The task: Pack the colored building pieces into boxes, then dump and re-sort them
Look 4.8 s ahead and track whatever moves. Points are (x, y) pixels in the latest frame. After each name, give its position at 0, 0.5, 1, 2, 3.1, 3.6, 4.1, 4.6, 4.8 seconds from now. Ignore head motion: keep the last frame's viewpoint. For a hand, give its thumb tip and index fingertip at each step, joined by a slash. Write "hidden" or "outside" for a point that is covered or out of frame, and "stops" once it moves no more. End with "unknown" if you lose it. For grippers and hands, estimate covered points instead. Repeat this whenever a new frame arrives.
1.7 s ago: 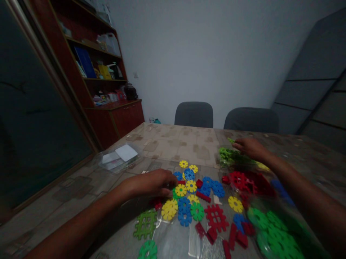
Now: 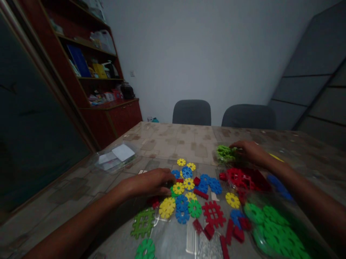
red square grid piece: (214, 214) (214, 214) (214, 214) hidden (203, 214) (201, 215) hidden hidden hidden
green gear disc: (145, 251) (145, 251) (145, 251) (145, 251) (162, 230) (166, 230) stops
left hand: (170, 195)/(176, 189) (171, 195)/(177, 189) (171, 195)/(176, 189) (168, 205)/(184, 189) (161, 206)/(168, 196) (163, 208)/(171, 198) (162, 212)/(172, 199) stops
right hand: (235, 151)/(229, 150) (238, 152)/(225, 152) (245, 151)/(236, 152) unknown

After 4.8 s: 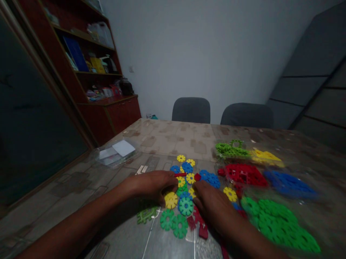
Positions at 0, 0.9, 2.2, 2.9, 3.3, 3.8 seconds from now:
yellow gear disc: (171, 200) (173, 201) (181, 209) (240, 157) hidden hidden
yellow gear disc: (192, 192) (201, 210) (186, 207) (244, 156) hidden hidden
left hand: (165, 204)/(172, 195) (167, 204)/(172, 196) (173, 210)/(177, 198) (174, 183)/(179, 180) (173, 184)/(179, 180) (173, 183)/(181, 178)
right hand: (197, 198)/(191, 192) (205, 209)/(199, 201) (187, 214)/(183, 210) (241, 159)/(246, 164) (268, 143)/(268, 148) (234, 195)/(223, 193)

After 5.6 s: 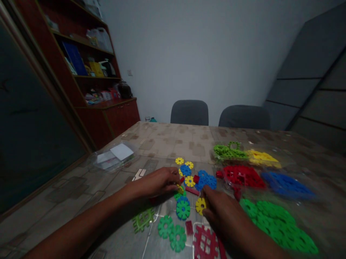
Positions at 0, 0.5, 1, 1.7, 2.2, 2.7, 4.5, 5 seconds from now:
yellow gear disc: (201, 206) (195, 203) (193, 208) (193, 208) (193, 208) hidden hidden hidden
yellow gear disc: (180, 189) (181, 194) (181, 196) (183, 193) (182, 195) (182, 196) hidden hidden
yellow gear disc: (190, 181) (190, 181) (188, 180) (189, 191) (190, 192) hidden hidden hidden
small red block: (240, 217) (240, 217) (240, 217) (240, 217) (240, 217) (240, 217) (240, 217) (225, 213)
left hand: (180, 190)/(180, 194) (176, 193)/(188, 189) (178, 204)/(189, 195) (181, 191)/(180, 196) (178, 192)/(175, 196) (178, 192)/(176, 195) (179, 183)/(181, 185) (178, 186)/(181, 187)
right hand: (208, 212)/(201, 200) (202, 205)/(196, 202) (195, 200)/(186, 184) (199, 193)/(190, 185) (194, 196)/(191, 190) unknown

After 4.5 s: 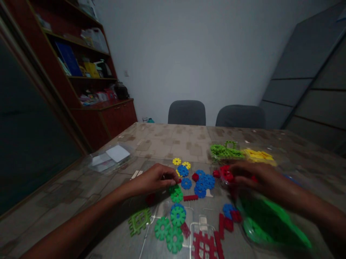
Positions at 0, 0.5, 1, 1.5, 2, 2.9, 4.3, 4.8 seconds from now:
small red block: (229, 224) (229, 224) (229, 224) (192, 218) (229, 173) hidden hidden hidden
small red block: (236, 216) (222, 213) (209, 210) (221, 190) (232, 172) hidden hidden hidden
left hand: (176, 184)/(178, 186) (175, 187)/(178, 188) (176, 188)/(179, 189) (175, 189)/(179, 190) (175, 189)/(180, 191) (153, 198)/(161, 181) (168, 188)/(175, 183) (168, 189)/(175, 185)
right hand: (237, 180)/(232, 180) (216, 205)/(218, 215) (213, 217)/(209, 217) (197, 224)/(192, 221) (229, 171)/(228, 173) (194, 252)/(182, 228) (228, 203)/(221, 208) (215, 194)/(215, 200)

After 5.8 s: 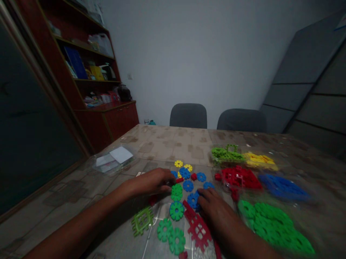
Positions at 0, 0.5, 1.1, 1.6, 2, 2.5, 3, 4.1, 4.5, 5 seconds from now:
blue gear disc: (201, 196) (200, 196) (282, 164) hidden hidden hidden hidden hidden hidden hidden
blue gear disc: (209, 186) (209, 186) (209, 186) (209, 186) (208, 187) (208, 192) (208, 197) (197, 198) (201, 197) (282, 174)
blue gear disc: (200, 196) (200, 196) (200, 196) (200, 196) (200, 196) (200, 196) (200, 196) (196, 200) (200, 200) (281, 176)
left hand: (171, 191)/(177, 188) (171, 191)/(177, 188) (170, 191)/(177, 188) (170, 189)/(177, 186) (176, 194)/(185, 190) (177, 198)/(185, 195) (176, 193)/(186, 193) (180, 198)/(185, 195) (180, 197)/(186, 194) (175, 184)/(181, 184)
right hand: (202, 210)/(193, 204) (202, 213)/(193, 212) (278, 166)/(281, 173) (237, 182)/(229, 183) (215, 210)/(201, 189) (213, 204)/(205, 194) (220, 202)/(209, 197) (203, 209)/(197, 194) (206, 203)/(199, 195) (282, 167)/(280, 169)

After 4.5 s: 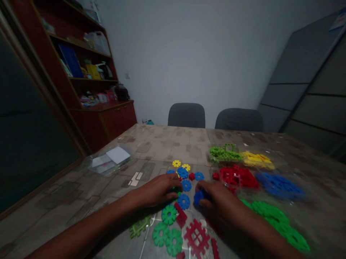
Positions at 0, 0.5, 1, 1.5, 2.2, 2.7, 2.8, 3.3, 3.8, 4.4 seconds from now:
yellow gear disc: (176, 163) (176, 163) (176, 163) (178, 164) (179, 166) (172, 178) stops
yellow gear disc: (186, 167) (186, 167) (186, 167) (186, 167) (184, 168) (183, 170) (183, 171) (180, 182) (181, 182) (180, 185)
blue gear disc: (199, 197) (279, 173) hidden hidden hidden hidden hidden hidden hidden hidden
blue gear disc: (198, 200) (278, 175) hidden hidden hidden hidden hidden hidden hidden hidden
left hand: (178, 197)/(184, 193) (172, 184)/(179, 184) (170, 180)/(177, 168) (174, 173)/(180, 164) (176, 172)/(181, 165) (171, 173)/(175, 171) (171, 173)/(174, 171) (168, 171)/(169, 172) stops
right hand: (204, 202)/(197, 194) (278, 165)/(277, 168) (237, 176)/(228, 175) unknown

